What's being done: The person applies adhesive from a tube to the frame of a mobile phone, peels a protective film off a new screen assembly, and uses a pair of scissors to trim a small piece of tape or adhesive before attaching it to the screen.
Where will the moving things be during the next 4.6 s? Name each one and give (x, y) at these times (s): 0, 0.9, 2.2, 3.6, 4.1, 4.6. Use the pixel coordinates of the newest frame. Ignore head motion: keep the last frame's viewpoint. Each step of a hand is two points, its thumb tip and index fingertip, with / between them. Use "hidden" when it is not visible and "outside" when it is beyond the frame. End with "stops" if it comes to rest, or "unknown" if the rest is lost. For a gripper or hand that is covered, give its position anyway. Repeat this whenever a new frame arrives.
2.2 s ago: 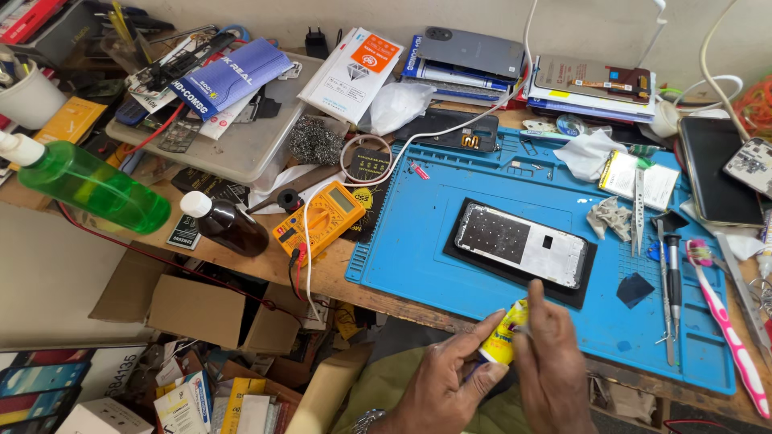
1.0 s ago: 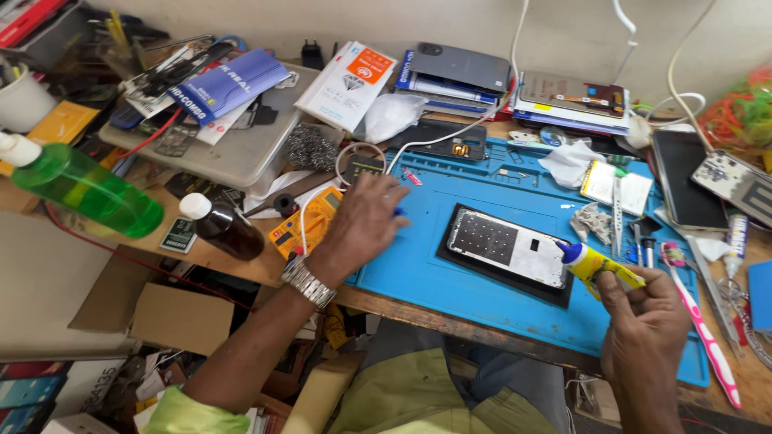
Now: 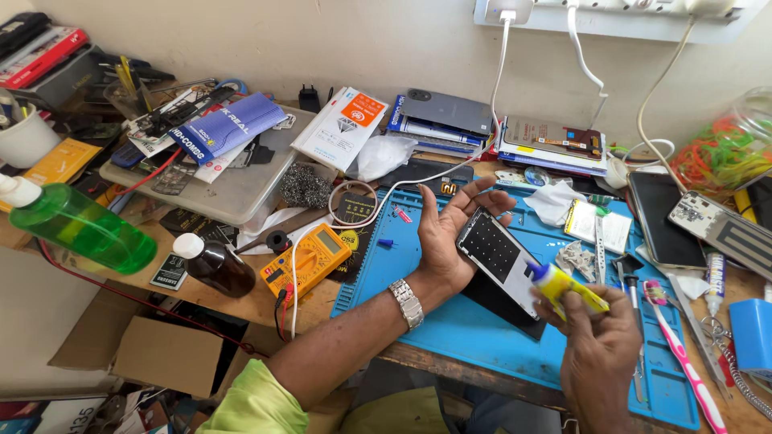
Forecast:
yellow adhesive tube: (567, 289) (498, 268) (494, 272) (488, 279) stops
left hand: (416, 183)/(491, 180) (403, 194)/(494, 186) (402, 193)/(496, 185) unknown
right hand: (574, 296)/(580, 287) (497, 278)/(509, 257) (494, 283)/(504, 260) (488, 292)/(497, 267) (495, 292)/(502, 268) (496, 292)/(503, 270)

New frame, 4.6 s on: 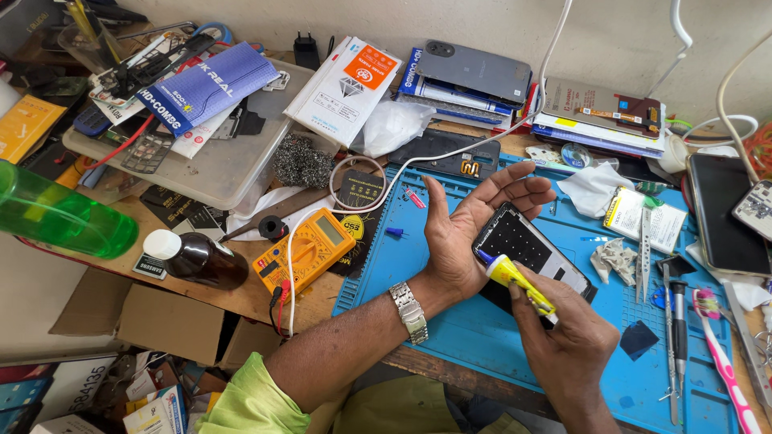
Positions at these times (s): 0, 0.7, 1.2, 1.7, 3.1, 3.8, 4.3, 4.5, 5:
yellow adhesive tube: (514, 280) (524, 284) (525, 283) (525, 283) (532, 286) (541, 295) (544, 302) (543, 304) (550, 312)
left hand: (415, 175)/(529, 166) (415, 177)/(537, 175) (416, 176)/(537, 175) (415, 177)/(538, 176) (410, 177)/(533, 174) (409, 176)/(530, 174) (404, 175)/(526, 174) (402, 176)/(523, 172) (395, 175)/(521, 170)
right hand: (516, 290)/(527, 267) (525, 294)/(533, 272) (527, 293)/(537, 271) (527, 292)/(536, 270) (534, 297)/(543, 275) (543, 303)/(551, 283) (545, 309)/(554, 291) (544, 312)/(554, 293) (551, 321)/(558, 301)

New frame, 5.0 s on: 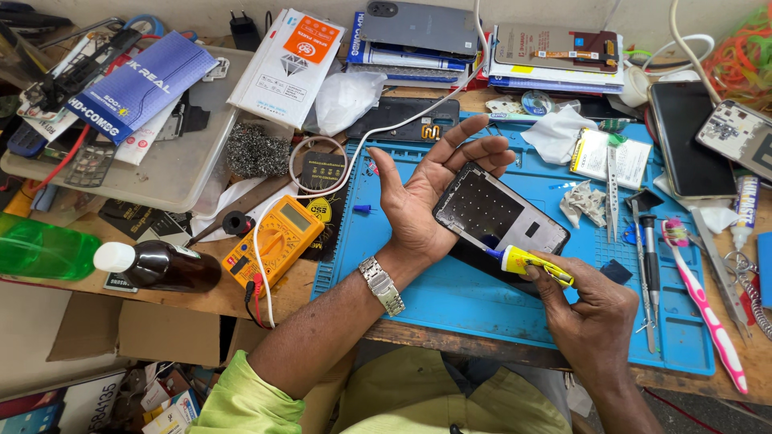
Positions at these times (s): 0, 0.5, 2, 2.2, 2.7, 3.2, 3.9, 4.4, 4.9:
yellow adhesive tube: (531, 264) (541, 271) (568, 291) (572, 293) (578, 294) (594, 261) (526, 181) stops
left hand: (357, 150)/(482, 127) (356, 150)/(478, 126) (351, 150)/(472, 122) (349, 151)/(469, 124) (353, 151)/(468, 124) (366, 150)/(472, 126) (380, 148)/(492, 123) stops
right hand: (532, 272)/(537, 252) (541, 279)/(545, 259) (569, 298)/(572, 279) (572, 301)/(576, 281) (585, 310)/(583, 283) (605, 279)/(609, 246) (529, 191)/(532, 169) (522, 192)/(524, 169) (521, 189)/(528, 167)

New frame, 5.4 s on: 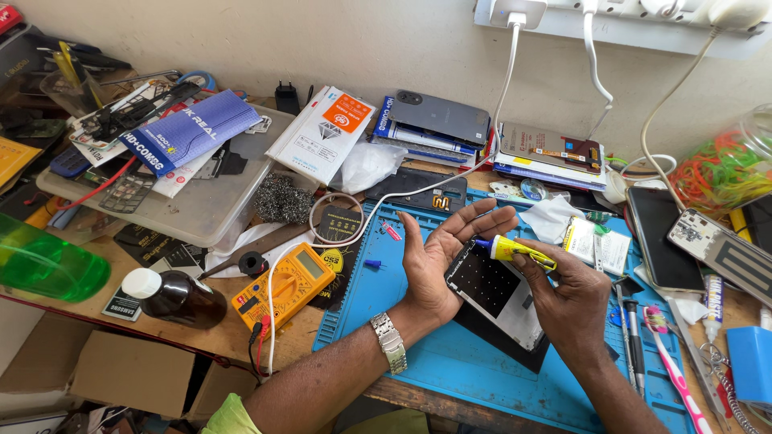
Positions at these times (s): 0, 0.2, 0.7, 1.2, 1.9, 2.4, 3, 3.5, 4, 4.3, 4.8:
yellow adhesive tube: (516, 252) (517, 250) (518, 250) (518, 250) (510, 254) (510, 253) (509, 256) (508, 260) (514, 264) (516, 268) (522, 274)
left hand: (393, 210)/(495, 203) (393, 209)/(495, 201) (394, 210)/(495, 203) (395, 210)/(494, 204) (394, 212)/(486, 207) (396, 211)/(487, 206) (395, 212)/(486, 206) (394, 211)/(484, 209) (395, 210)/(483, 207) (396, 212)/(473, 208) (393, 212)/(469, 207)
right hand: (516, 261)/(520, 241) (517, 260)/(522, 241) (520, 259)/(522, 241) (519, 258)/(522, 240) (512, 265)/(518, 243) (510, 263)/(519, 241) (510, 266)/(516, 246) (511, 272)/(516, 251) (515, 275)/(520, 254) (518, 278)/(521, 257) (525, 285)/(529, 262)

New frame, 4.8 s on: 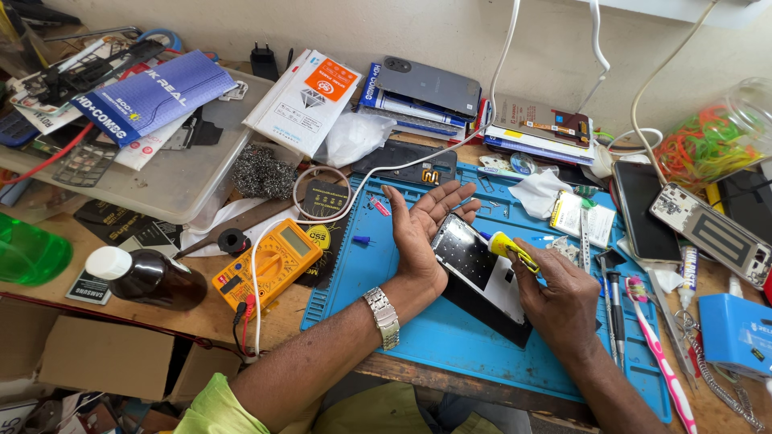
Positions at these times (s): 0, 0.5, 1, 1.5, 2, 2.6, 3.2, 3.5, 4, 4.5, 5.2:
yellow adhesive tube: (509, 248) (515, 255) (524, 263) (530, 270) (538, 277) (547, 285) (554, 292) (559, 297) (563, 302) (557, 311) (557, 328)
left hand: (381, 187)/(458, 182) (379, 186)/(455, 183) (377, 187)/(453, 184) (373, 186)/(452, 184) (372, 185)/(450, 183) (368, 185)/(449, 182) (366, 186)/(447, 182) (365, 187)/(445, 181) (368, 192)/(447, 180) (374, 203)/(458, 176) (397, 218)/(479, 187)
right hand: (512, 260)/(516, 237) (517, 265)/(523, 244) (526, 275)/(531, 253) (532, 282)/(538, 259) (543, 289)/(546, 264) (549, 298)/(554, 276) (560, 304)/(562, 282) (564, 311)/(569, 287) (568, 319)/(572, 294) (563, 331)/(568, 302) (564, 349)/(569, 321)

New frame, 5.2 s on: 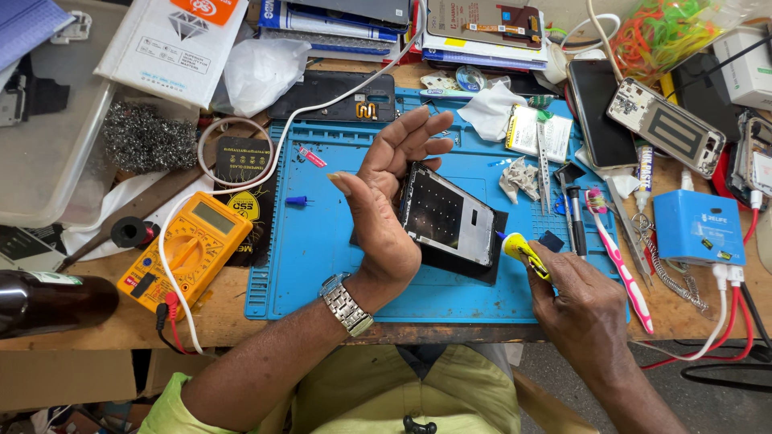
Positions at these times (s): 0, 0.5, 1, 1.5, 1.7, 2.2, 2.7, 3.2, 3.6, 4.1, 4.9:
yellow adhesive tube: (522, 252) (525, 263) (525, 276) (526, 281) (579, 275) (463, 196) (456, 190) (455, 190) (454, 190) (455, 193) (453, 196)
left hand: (331, 175)/(426, 119) (338, 177)/(432, 121) (337, 175)/(431, 120) (335, 178)/(431, 122) (331, 161)/(432, 120) (323, 134)/(428, 93) (325, 138)/(430, 93) stops
right hand: (530, 270)/(533, 243) (533, 284)/(533, 254) (533, 297)/(533, 267) (534, 302)/(535, 277) (581, 280)/(580, 268) (467, 207)/(466, 184) (460, 203)/(464, 179) stops

